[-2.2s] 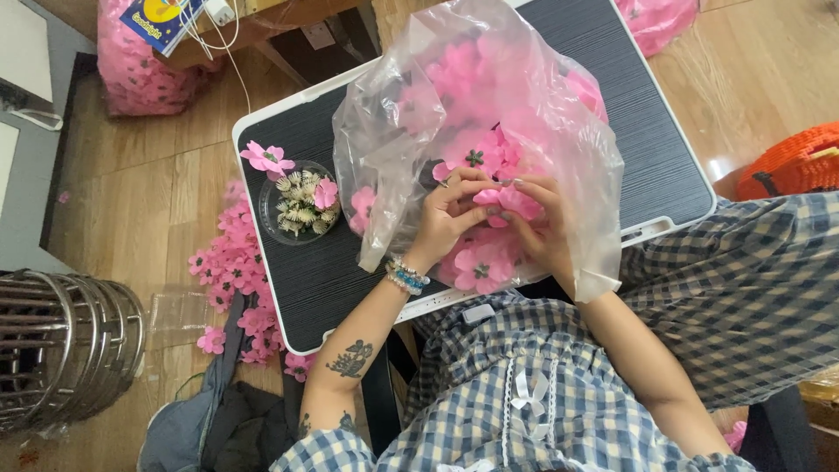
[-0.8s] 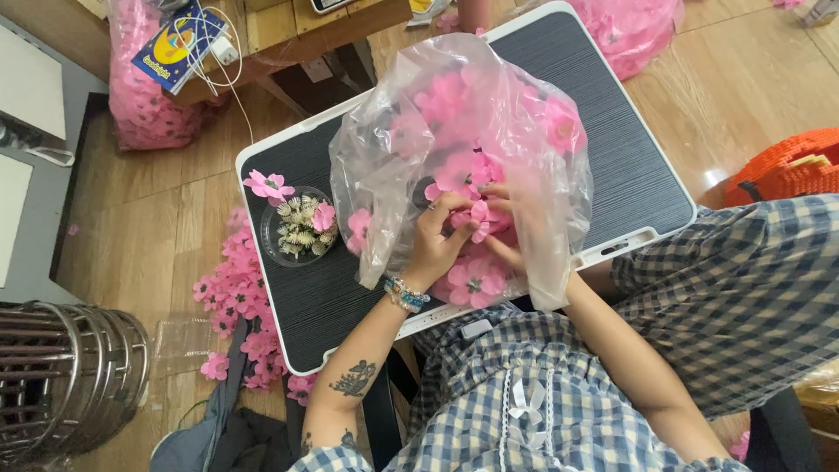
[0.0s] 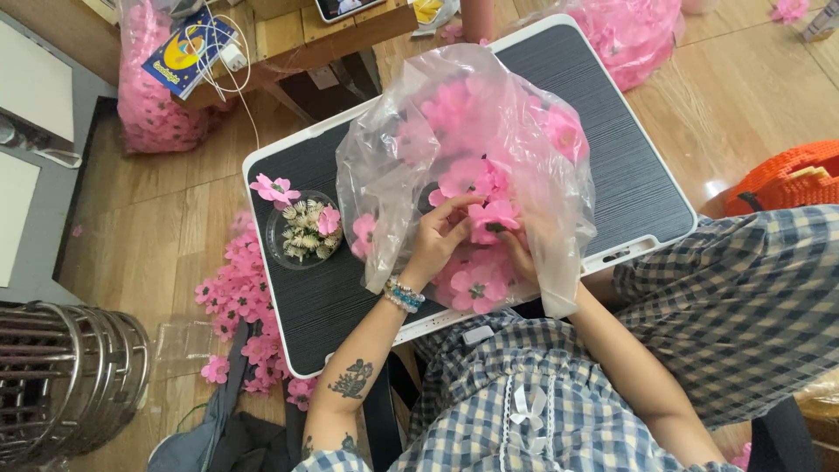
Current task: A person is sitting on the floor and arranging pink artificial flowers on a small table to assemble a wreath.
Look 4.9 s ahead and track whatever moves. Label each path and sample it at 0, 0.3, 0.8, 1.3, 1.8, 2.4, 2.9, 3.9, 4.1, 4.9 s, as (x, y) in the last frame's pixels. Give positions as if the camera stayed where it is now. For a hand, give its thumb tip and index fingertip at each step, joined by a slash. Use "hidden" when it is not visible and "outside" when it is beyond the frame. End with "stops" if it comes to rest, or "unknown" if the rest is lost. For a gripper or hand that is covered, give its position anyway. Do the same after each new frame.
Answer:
pink artificial flower: (493, 222) (575, 352) (492, 378) (472, 243) (488, 237) (486, 229) (481, 219) (482, 225) (488, 236) (490, 229)
left hand: (477, 217)/(482, 194) (468, 213)/(480, 203) (468, 214)/(478, 207) (457, 204)/(461, 198) (487, 239)/(490, 207) (475, 224)/(484, 215) (470, 215)/(477, 211) (468, 220)/(477, 203) (476, 231)/(485, 210) (483, 230)/(485, 214)
right hand: (492, 229)/(503, 205) (579, 375)/(563, 330) (471, 367)/(496, 379) (487, 240)/(484, 238) (500, 234)/(495, 233) (498, 232)/(489, 231) (501, 235)/(494, 229) (503, 244)/(496, 220) (493, 263)/(495, 219) (510, 231)/(506, 224)

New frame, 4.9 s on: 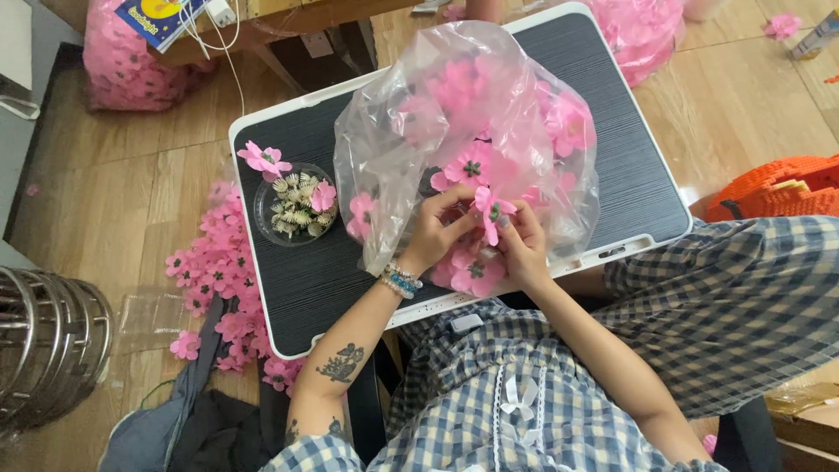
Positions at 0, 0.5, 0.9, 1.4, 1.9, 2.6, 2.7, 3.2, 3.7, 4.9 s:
pink artificial flower: (490, 212) (481, 206) (488, 227) (492, 227) (496, 236) (497, 232) (497, 233) (491, 222) (489, 219) (501, 229)
left hand: (486, 212)/(489, 196) (470, 210)/(473, 202) (480, 221)/(496, 204) (484, 220)/(496, 197) (487, 229)/(498, 212) (488, 232)/(498, 210) (490, 236)/(500, 211) (486, 224)/(493, 207) (474, 220)/(484, 202) (491, 250)/(499, 208)
right hand: (507, 217)/(504, 210) (511, 237)/(544, 214) (500, 231)/(517, 216) (516, 222)/(518, 220) (515, 218)/(528, 207) (477, 276)/(519, 220) (472, 264)/(509, 217) (503, 236)/(513, 218) (492, 257)/(526, 216) (504, 235)/(515, 214)

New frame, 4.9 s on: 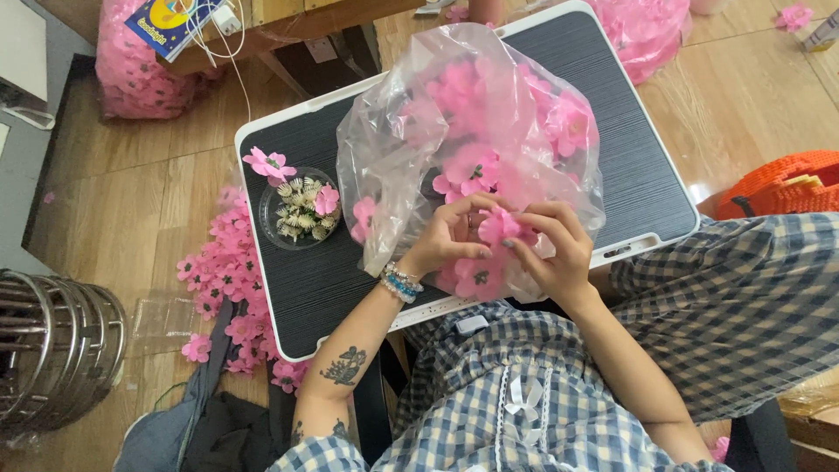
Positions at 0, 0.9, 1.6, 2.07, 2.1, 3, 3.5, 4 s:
left hand: (493, 251)/(501, 208) (498, 231)/(498, 206) (494, 226)/(490, 208) (495, 229)/(491, 208) (495, 229)/(491, 207) (514, 266)/(495, 171) (508, 246)/(500, 203) (515, 253)/(508, 203)
right hand: (506, 235)/(517, 215) (491, 256)/(523, 188) (485, 239)/(504, 214) (492, 232)/(498, 222) (491, 233)/(498, 222) (505, 227)/(516, 211) stops

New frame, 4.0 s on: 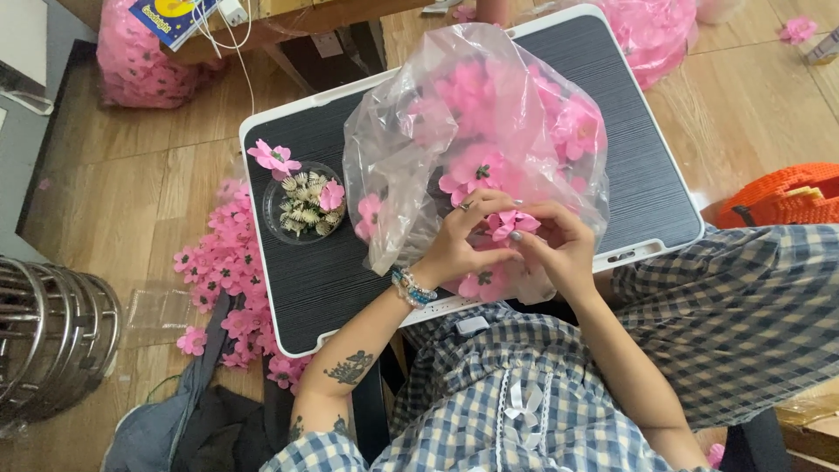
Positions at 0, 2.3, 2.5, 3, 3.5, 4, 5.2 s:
pink artificial flower: (510, 224) (504, 209) (506, 210) (496, 206) (488, 210) (489, 211) (506, 211)
left hand: (522, 254)/(518, 204) (497, 218)/(494, 187) (498, 218)/(494, 188) (488, 215)/(483, 179) (486, 221)/(482, 184) (488, 226)/(485, 184) (516, 246)/(504, 187)

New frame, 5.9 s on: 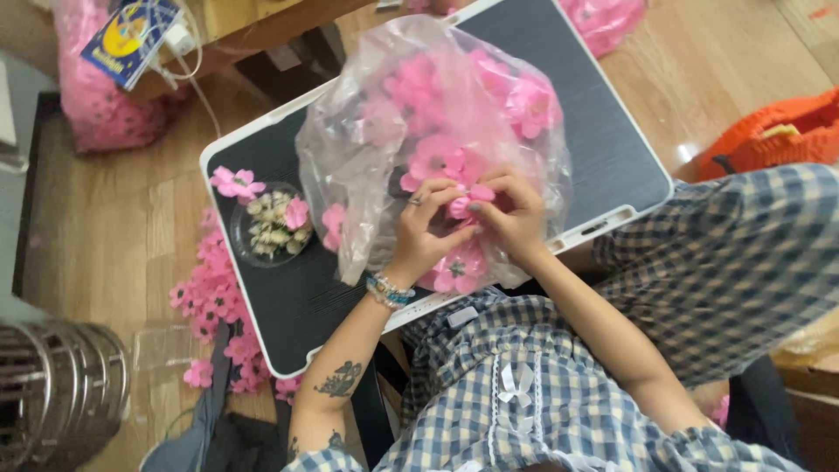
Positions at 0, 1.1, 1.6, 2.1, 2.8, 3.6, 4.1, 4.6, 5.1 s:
pink artificial flower: (469, 201) (428, 199) (469, 197) (470, 200) (464, 207) (481, 214) (490, 215) (493, 213) (481, 205)
left hand: (475, 223)/(464, 195) (426, 213)/(417, 202) (463, 211)/(457, 187) (460, 208)/(465, 190) (454, 192)/(461, 183) (469, 209)/(475, 184) (495, 248)/(483, 195) (485, 230)/(485, 212) (473, 215)/(470, 201)
right hand: (466, 201)/(477, 192) (446, 202)/(443, 172) (453, 234)/(479, 151) (460, 214)/(483, 168) (467, 205)/(471, 193) (464, 216)/(478, 196) (488, 200)/(487, 197) (492, 199)/(481, 197) (501, 187)/(479, 184)

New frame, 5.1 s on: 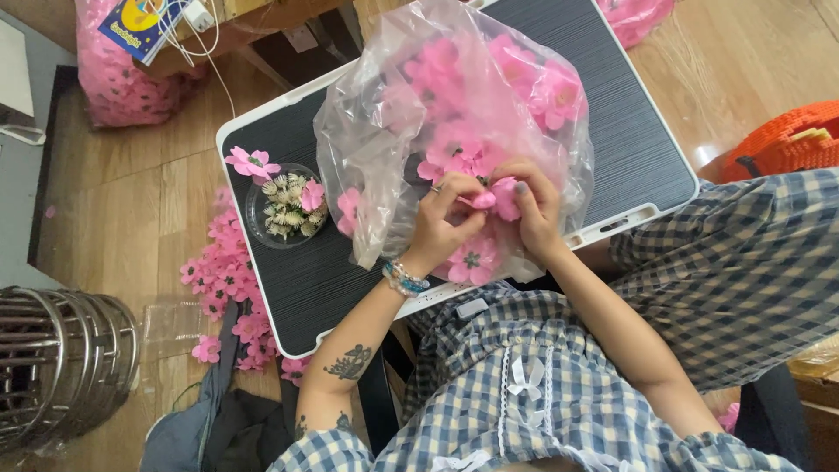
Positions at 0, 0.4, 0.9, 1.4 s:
pink artificial flower: (496, 198) (461, 177) (435, 182) (447, 216)
left hand: (487, 209)/(484, 194) (444, 183)/(451, 172) (401, 158)/(449, 172) (445, 225)/(477, 211)
right hand: (518, 180)/(494, 177) (518, 178)/(505, 162) stops

